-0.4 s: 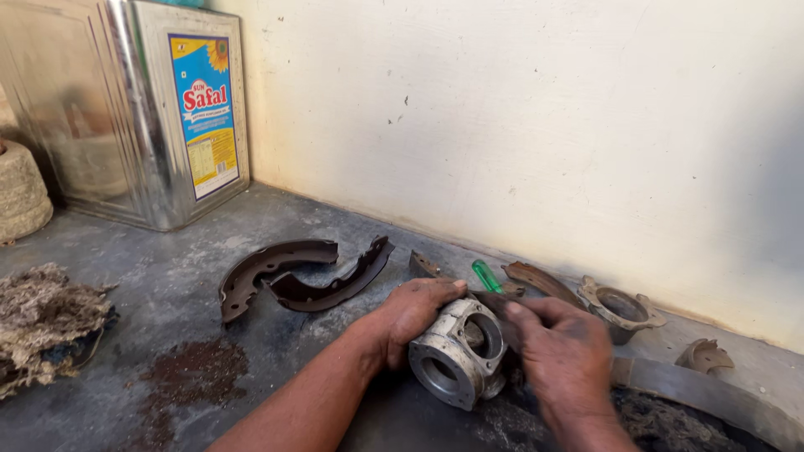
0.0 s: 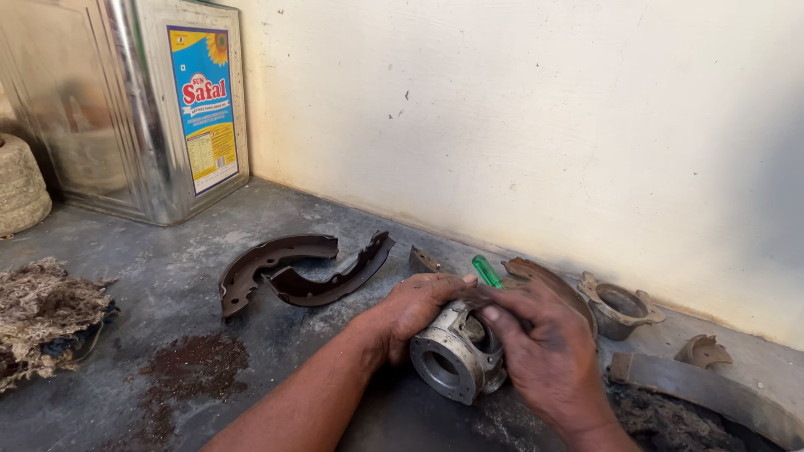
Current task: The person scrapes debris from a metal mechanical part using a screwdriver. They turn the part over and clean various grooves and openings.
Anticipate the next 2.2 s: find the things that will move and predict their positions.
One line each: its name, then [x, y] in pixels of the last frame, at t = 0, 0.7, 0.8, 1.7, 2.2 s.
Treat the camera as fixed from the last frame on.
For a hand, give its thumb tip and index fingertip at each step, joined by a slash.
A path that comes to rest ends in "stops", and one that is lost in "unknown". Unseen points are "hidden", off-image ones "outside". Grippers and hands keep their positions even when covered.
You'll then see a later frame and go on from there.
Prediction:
dark piece of sandpaper: [479, 298] [476, 299] [470, 297] [502, 370] [536, 351]
right hand: [488, 314]/[480, 300] [496, 309]/[481, 302] [503, 316]/[482, 301] [502, 366]/[511, 349] [547, 358]/[540, 339]

